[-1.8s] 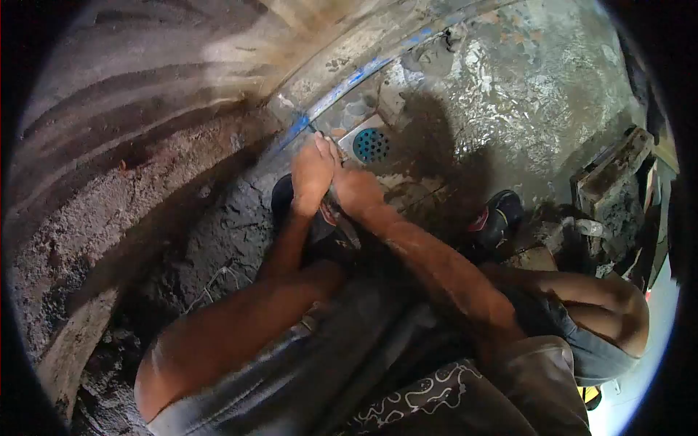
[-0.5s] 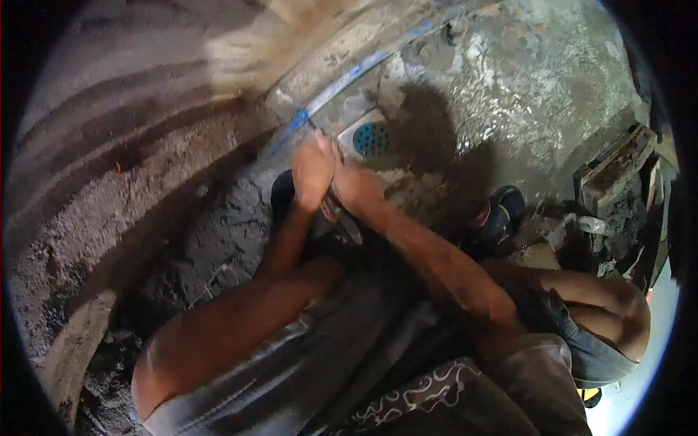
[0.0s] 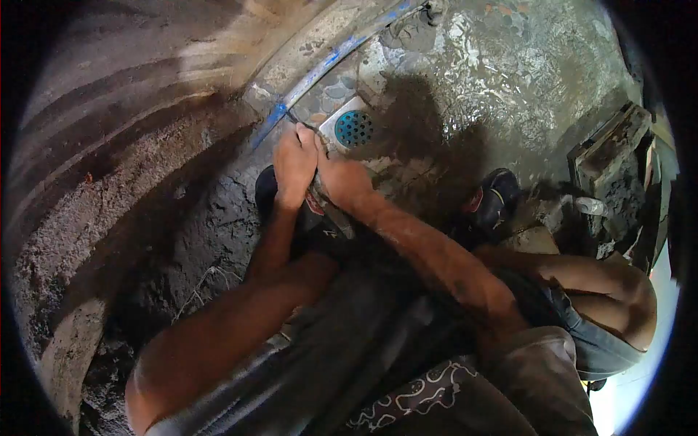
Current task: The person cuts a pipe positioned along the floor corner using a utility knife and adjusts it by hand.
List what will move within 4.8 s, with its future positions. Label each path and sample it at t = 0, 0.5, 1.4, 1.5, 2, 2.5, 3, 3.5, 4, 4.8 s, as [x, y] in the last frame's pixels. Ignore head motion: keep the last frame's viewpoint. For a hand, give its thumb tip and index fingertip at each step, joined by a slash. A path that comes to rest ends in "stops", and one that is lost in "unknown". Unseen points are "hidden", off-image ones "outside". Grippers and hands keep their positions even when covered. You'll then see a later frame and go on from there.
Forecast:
red-handled utility knife: [314, 144] [312, 140] [310, 139] [306, 134] [308, 138] [303, 128] [302, 127] [312, 123] [312, 133] [305, 127]
left hand: [303, 124]/[301, 130] [298, 117]/[295, 126] [296, 118]/[296, 130] [291, 116]/[291, 127] [299, 121]/[300, 133] [297, 114]/[297, 125] [286, 124]/[273, 111] [294, 127]/[280, 110] [326, 52]/[276, 87] [285, 125]/[268, 126]
right hand: [328, 173]/[321, 139] [324, 167]/[317, 134] [318, 163]/[317, 143] [310, 165]/[310, 139] [315, 162]/[312, 132] [317, 156]/[312, 122] [320, 159]/[311, 125] [319, 165]/[315, 127] [314, 153]/[315, 161] [316, 163]/[313, 136]

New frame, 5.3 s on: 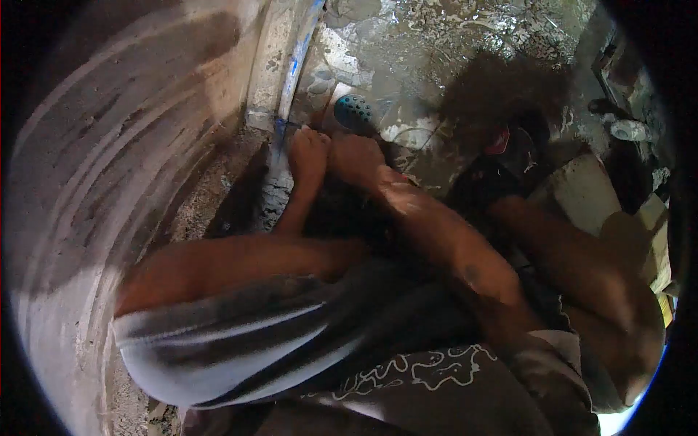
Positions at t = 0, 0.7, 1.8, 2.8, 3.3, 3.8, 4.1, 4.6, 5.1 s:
red-handled utility knife: [320, 135] [309, 131] [317, 134] [298, 127] [312, 134] [311, 131] [303, 133] stops
left hand: [311, 128]/[311, 136] [300, 126]/[306, 134] [308, 128]/[307, 137] [295, 123]/[300, 132] [299, 125]/[304, 135] [297, 121]/[304, 130] stops
right hand: [324, 146]/[339, 149] [319, 147]/[333, 144] [340, 150]/[316, 129] [314, 147]/[304, 124] [329, 149]/[315, 126] [325, 148]/[309, 126] [325, 148]/[305, 123] [314, 143]/[297, 121] [321, 151]/[307, 126]

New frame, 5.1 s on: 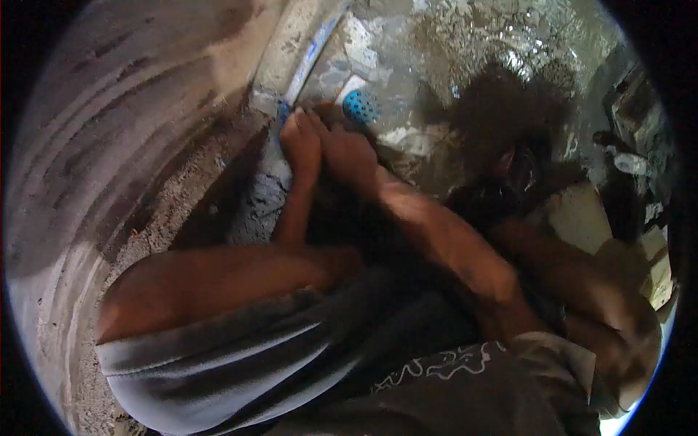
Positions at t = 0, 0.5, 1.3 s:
red-handled utility knife: [309, 120] [314, 119] [326, 134]
left hand: [300, 108]/[306, 117] [305, 107]/[307, 119] [307, 118]/[306, 133]
right hand: [324, 143]/[314, 115] [329, 137]/[313, 113] [353, 161]/[324, 130]

